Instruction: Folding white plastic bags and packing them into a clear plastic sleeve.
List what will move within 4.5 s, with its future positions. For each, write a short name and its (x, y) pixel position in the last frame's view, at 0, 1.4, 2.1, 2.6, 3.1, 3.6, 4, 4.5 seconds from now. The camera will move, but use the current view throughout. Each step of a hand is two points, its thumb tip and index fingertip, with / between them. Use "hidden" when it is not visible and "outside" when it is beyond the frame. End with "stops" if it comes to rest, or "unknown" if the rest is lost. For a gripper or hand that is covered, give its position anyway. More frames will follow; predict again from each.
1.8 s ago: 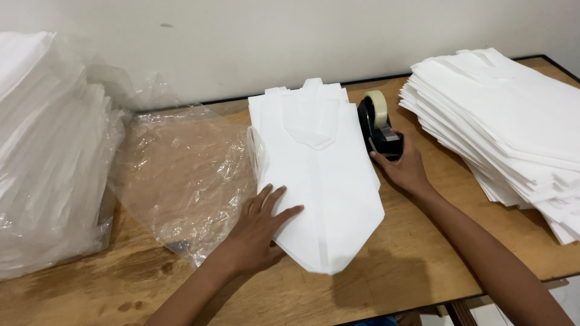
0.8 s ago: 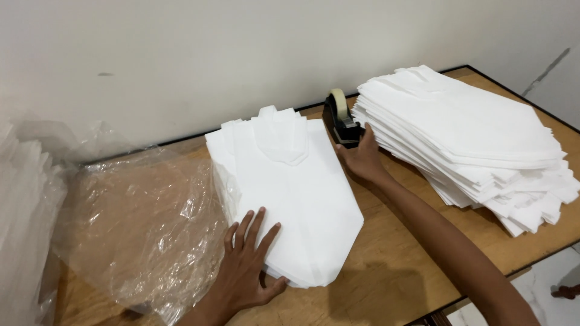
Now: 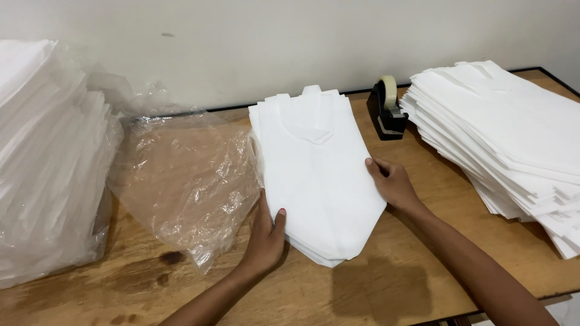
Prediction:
small stack of white bags: (317, 174) (343, 169) (341, 156) stops
clear plastic sleeve: (186, 181) (197, 176) (187, 158) (192, 164) (190, 145) (187, 153) (188, 157) (193, 160)
bunch of white bags: hidden (345, 166) (331, 160) (343, 207) (322, 206) (290, 213) (292, 225) (285, 239)
left hand: (283, 208)/(265, 183) (269, 215)/(251, 195) (251, 193)/(254, 197) (256, 188)/(258, 190) (268, 185)/(272, 185) (245, 202)/(241, 192) (236, 225)/(233, 212) (212, 219)/(213, 208)
right hand: (367, 160)/(366, 156) (330, 214)/(319, 195) (318, 234)/(297, 197) (301, 238)/(282, 197) (262, 209)/(258, 185) (237, 194)/(240, 163) (231, 199)/(230, 168) (237, 173)/(243, 175)

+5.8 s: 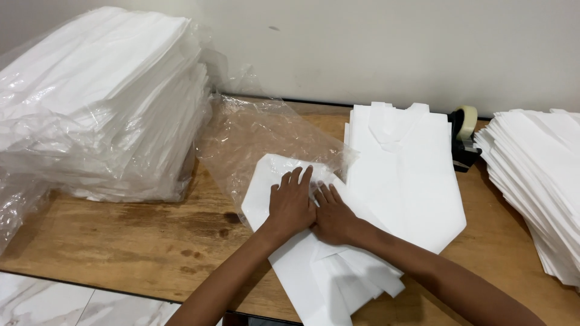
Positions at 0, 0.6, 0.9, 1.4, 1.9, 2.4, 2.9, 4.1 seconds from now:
clear plastic sleeve: (274, 158) (272, 158) (269, 157) (269, 158) (263, 149) (269, 154) stops
bunch of white bags: (313, 234) (278, 182) (265, 163) (263, 161) (250, 138) (263, 148) stops
bunch of white bags: hidden hidden hidden hidden hidden hidden (412, 186) (383, 230)
left hand: (309, 202)/(310, 169) (302, 197)/(319, 181) (299, 191)/(312, 175) (306, 194)/(321, 181) (305, 198)/(322, 186) (319, 206)/(318, 180) (310, 211)/(312, 189) (309, 193)/(310, 173)
right hand: (308, 221)/(305, 199) (273, 180)/(272, 153) (268, 155)/(269, 136) (298, 183)/(288, 171) (269, 176)/(265, 149) (295, 204)/(292, 189) (389, 211)/(371, 196) (387, 237)/(361, 217)

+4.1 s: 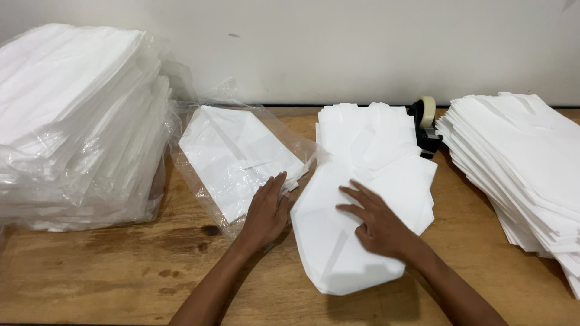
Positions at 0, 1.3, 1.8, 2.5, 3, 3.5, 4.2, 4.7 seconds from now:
bunch of white bags: (361, 222) (359, 239) (346, 239) (342, 249) (324, 230) (309, 221) (259, 172) (232, 151)
left hand: (286, 195)/(285, 174) (294, 195)/(301, 177) (291, 194)/(297, 176) (282, 186)/(286, 174) (292, 192)/(298, 178) (289, 192)/(296, 177) (290, 194)/(300, 180) (290, 194)/(296, 184)
right hand: (365, 228)/(339, 212) (330, 243)/(315, 217) (287, 231)/(291, 206) (337, 198)/(336, 191) (316, 172)/(319, 166) (302, 235)/(298, 212) (263, 196)/(248, 180) (240, 171)/(226, 154)

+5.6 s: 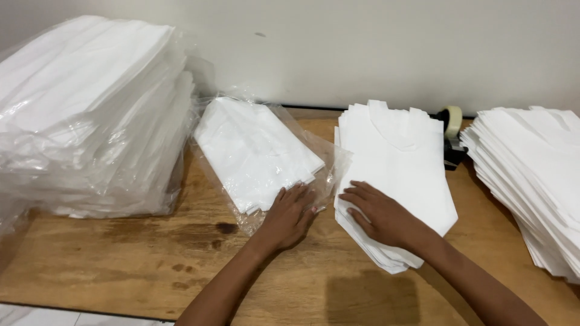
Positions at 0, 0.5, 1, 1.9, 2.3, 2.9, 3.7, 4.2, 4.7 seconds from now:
bunch of white bags: (398, 179) (396, 186) (400, 243) (381, 247) (370, 245) (362, 247) (330, 223) (313, 206) (276, 169)
left hand: (316, 208)/(316, 193) (317, 213)/(319, 197) (312, 202)/(317, 196) (313, 196)/(316, 183) (319, 203)/(325, 188) stops
right hand: (349, 212)/(340, 200) (372, 215)/(366, 194) (364, 243)/(361, 224) (341, 243)/(342, 212) (312, 229)/(328, 203) (365, 200)/(366, 190) (339, 191)/(346, 173) (312, 242)/(307, 219) (290, 206)/(283, 185)

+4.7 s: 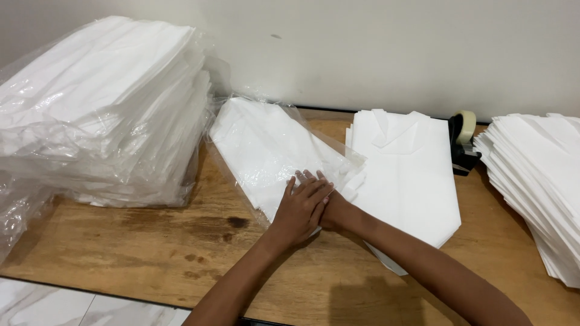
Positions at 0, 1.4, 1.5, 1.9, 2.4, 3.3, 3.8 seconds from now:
bunch of white bags: (288, 167) (270, 153) stops
bunch of white bags: hidden (405, 184) (405, 184) (406, 185) (400, 208) (403, 245) (394, 248)
left hand: (326, 199)/(333, 185) (326, 201)/(328, 186) (327, 204)/(329, 190) (329, 208)/(328, 198) (322, 200)/(326, 193) (320, 192)/(324, 183) (318, 197)/(325, 184)
right hand: (300, 204)/(294, 184) (340, 217)/(329, 202) (361, 218)/(352, 205) (386, 220)/(381, 204) (381, 246)/(367, 226) (351, 241)/(333, 225) (327, 201)/(320, 198)

